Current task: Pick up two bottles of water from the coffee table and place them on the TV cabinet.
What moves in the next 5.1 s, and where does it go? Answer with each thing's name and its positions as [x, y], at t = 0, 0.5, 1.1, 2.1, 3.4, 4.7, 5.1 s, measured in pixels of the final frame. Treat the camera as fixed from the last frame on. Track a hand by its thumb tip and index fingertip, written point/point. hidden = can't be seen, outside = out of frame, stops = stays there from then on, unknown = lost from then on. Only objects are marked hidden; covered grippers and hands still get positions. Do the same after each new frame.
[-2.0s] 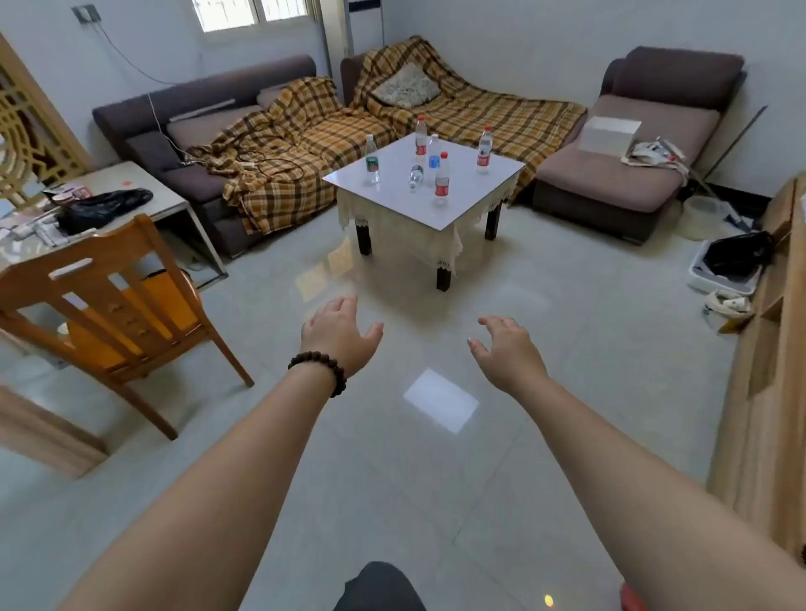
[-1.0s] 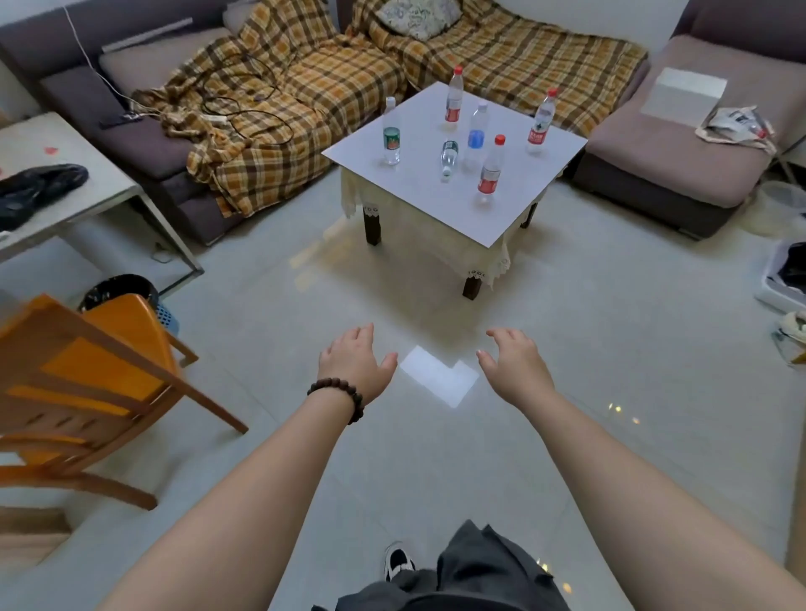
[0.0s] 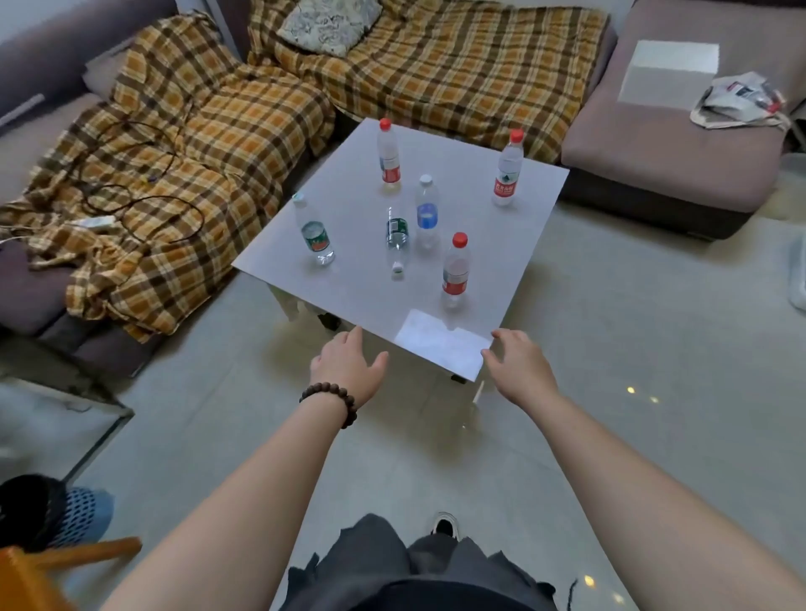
green-label water bottle with white cap: [314, 232] [314, 232] [314, 232] [312, 225] [534, 221] outside outside
red-label water bottle with red cap: [456, 271] [456, 271] [454, 266] [412, 244] [586, 284] outside outside
left hand: [382, 347]/[359, 325] [377, 260]/[363, 245] [359, 241]/[350, 231] [322, 221]/[308, 218] [541, 234]/[539, 206] outside outside
right hand: [486, 346]/[494, 330] [462, 285]/[476, 277] [432, 255]/[464, 246] [398, 241]/[413, 225] [568, 274]/[607, 276] outside outside

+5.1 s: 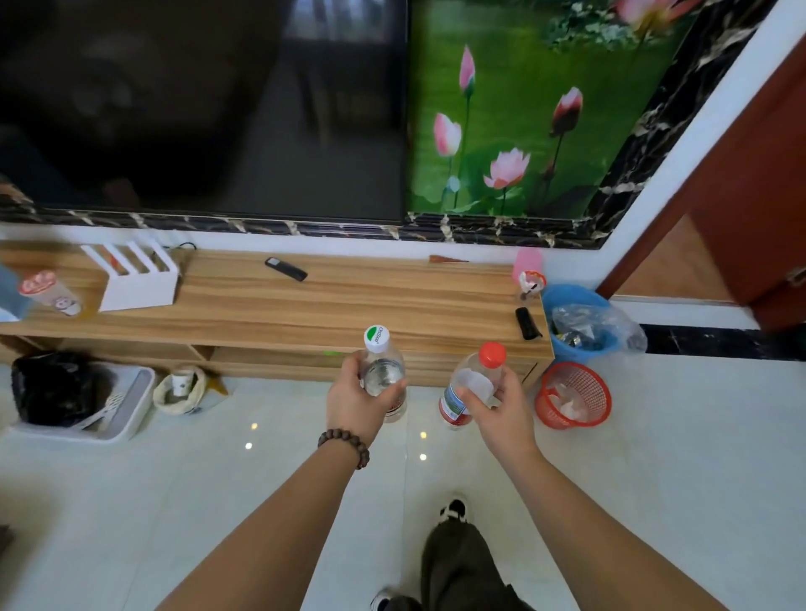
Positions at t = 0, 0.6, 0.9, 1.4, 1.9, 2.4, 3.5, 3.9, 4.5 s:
green-label water bottle with white cap: [383, 374] [415, 258] [419, 245] [407, 262] [407, 260] [409, 255] stops
red-label water bottle with red cap: [470, 385] [479, 271] [476, 257] [451, 264] [433, 259] [427, 254] stops
left hand: [405, 381]/[372, 360] [430, 267]/[403, 257] [433, 253]/[408, 242] [419, 265]/[400, 255] [418, 263]/[400, 250] [419, 255]/[400, 244] [394, 238]/[380, 227] [342, 237]/[321, 225] [256, 349]/[217, 353]
right hand: [459, 390]/[481, 363] [469, 275]/[486, 259] [467, 262]/[483, 247] [443, 267]/[459, 256] [425, 260]/[439, 247] [419, 254]/[433, 244] [424, 244]/[429, 233] [401, 236]/[404, 223] [304, 312]/[296, 303]

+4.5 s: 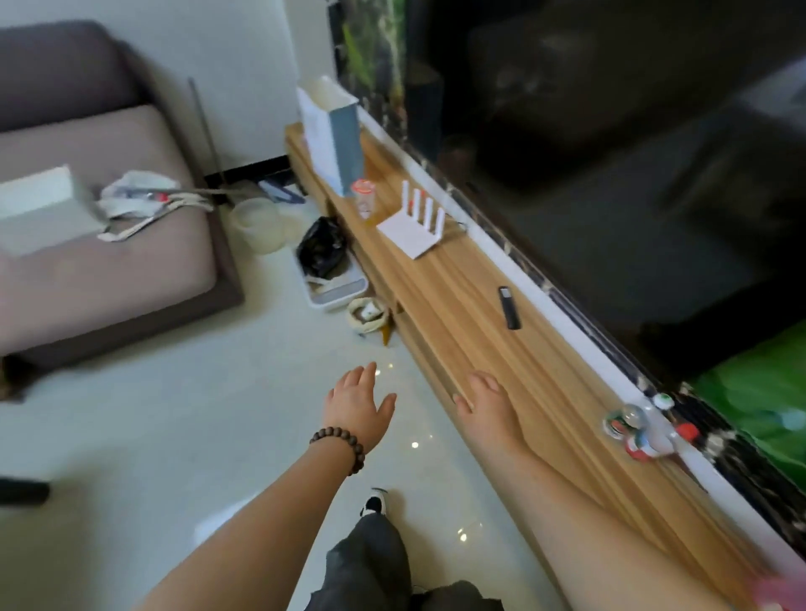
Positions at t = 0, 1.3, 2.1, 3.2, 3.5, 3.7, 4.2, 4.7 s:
left hand: [392, 388]/[370, 357] outside outside outside outside outside outside outside
right hand: [459, 396]/[465, 377] outside outside outside outside outside outside outside

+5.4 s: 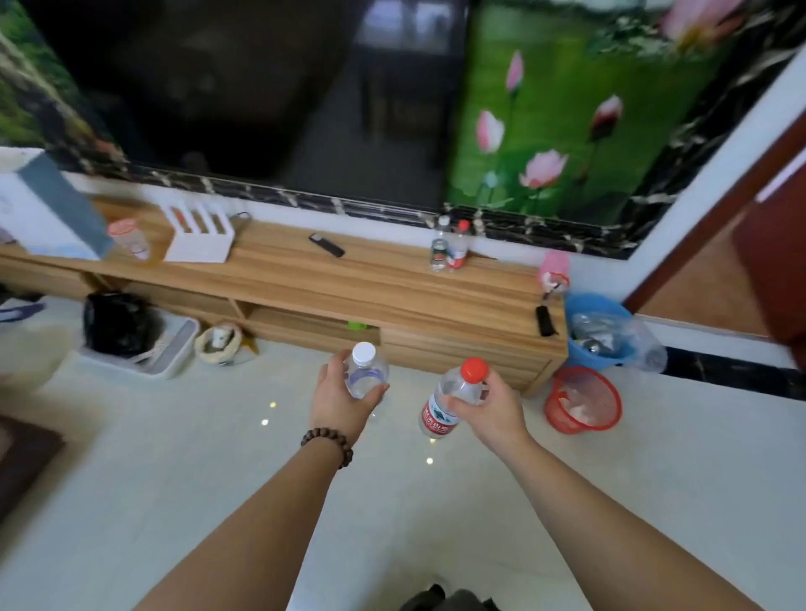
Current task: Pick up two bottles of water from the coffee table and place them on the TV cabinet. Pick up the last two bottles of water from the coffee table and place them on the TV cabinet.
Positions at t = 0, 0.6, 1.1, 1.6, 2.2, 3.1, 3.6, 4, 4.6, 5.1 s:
blue-label water bottle with white cap: [366, 377] [452, 285] [466, 233] [478, 258] [486, 250] [484, 244] stops
red-label water bottle with red cap: [453, 398] [523, 310] [534, 248] [516, 268] [504, 260] [500, 252] stops
left hand: [386, 385]/[355, 355] [466, 294]/[442, 270] [478, 240]/[460, 222] [485, 264]/[474, 247] [494, 252]/[481, 234] [493, 244]/[477, 225] [487, 245]/[473, 233] [488, 220]/[469, 208] [434, 221]/[405, 211] [346, 355]/[302, 369]
right hand: [441, 401]/[455, 377] [514, 309]/[530, 298] [526, 251]/[542, 240] [512, 268]/[522, 261] [499, 256]/[507, 248] [492, 249]/[508, 235] [513, 253]/[519, 244] [521, 228]/[525, 221] [469, 216]/[466, 207] [370, 311]/[353, 302]

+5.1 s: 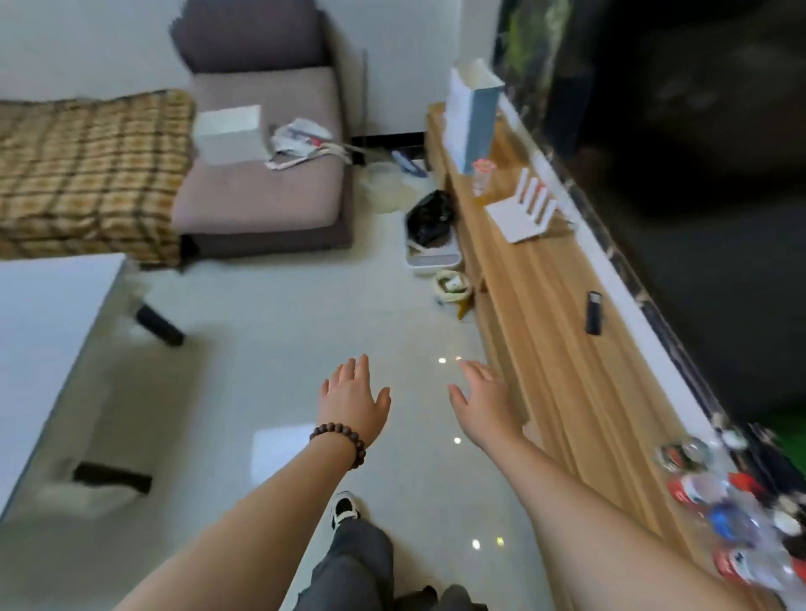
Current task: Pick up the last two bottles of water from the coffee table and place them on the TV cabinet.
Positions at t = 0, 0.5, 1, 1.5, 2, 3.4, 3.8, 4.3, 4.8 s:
left hand: [386, 382]/[361, 350] [148, 434]/[108, 423] outside outside outside outside outside outside outside
right hand: [452, 386]/[460, 363] [221, 389]/[226, 365] [22, 384]/[30, 362] outside outside outside outside outside outside

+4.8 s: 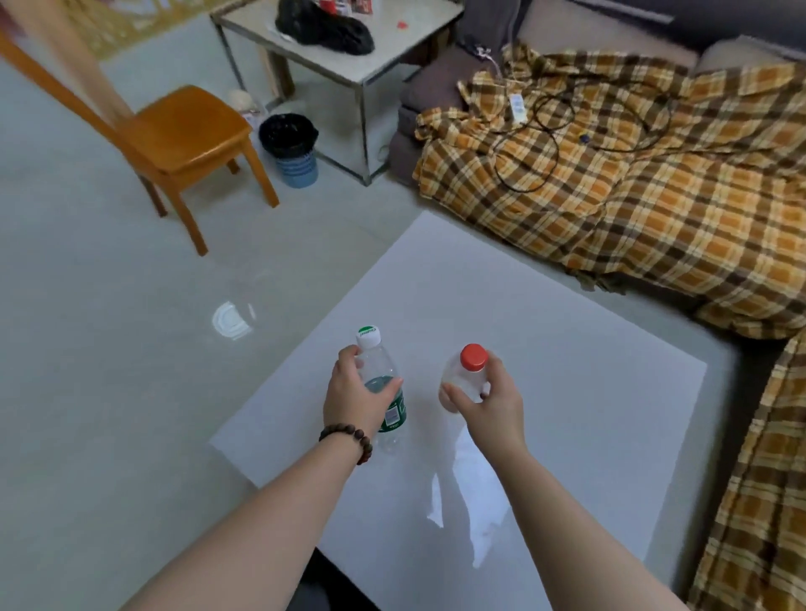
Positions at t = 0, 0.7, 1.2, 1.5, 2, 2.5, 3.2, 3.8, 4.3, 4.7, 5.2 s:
green-label water bottle with white cap: [382, 388] [75, 604] outside outside outside outside outside outside outside outside outside
red-label water bottle with red cap: [463, 378] [163, 525] outside outside outside outside outside outside outside outside outside
left hand: [401, 377]/[363, 352] [57, 597]/outside outside outside outside unknown
right hand: [446, 387]/[469, 353] [127, 563]/[150, 493] outside outside outside outside outside outside outside outside outside

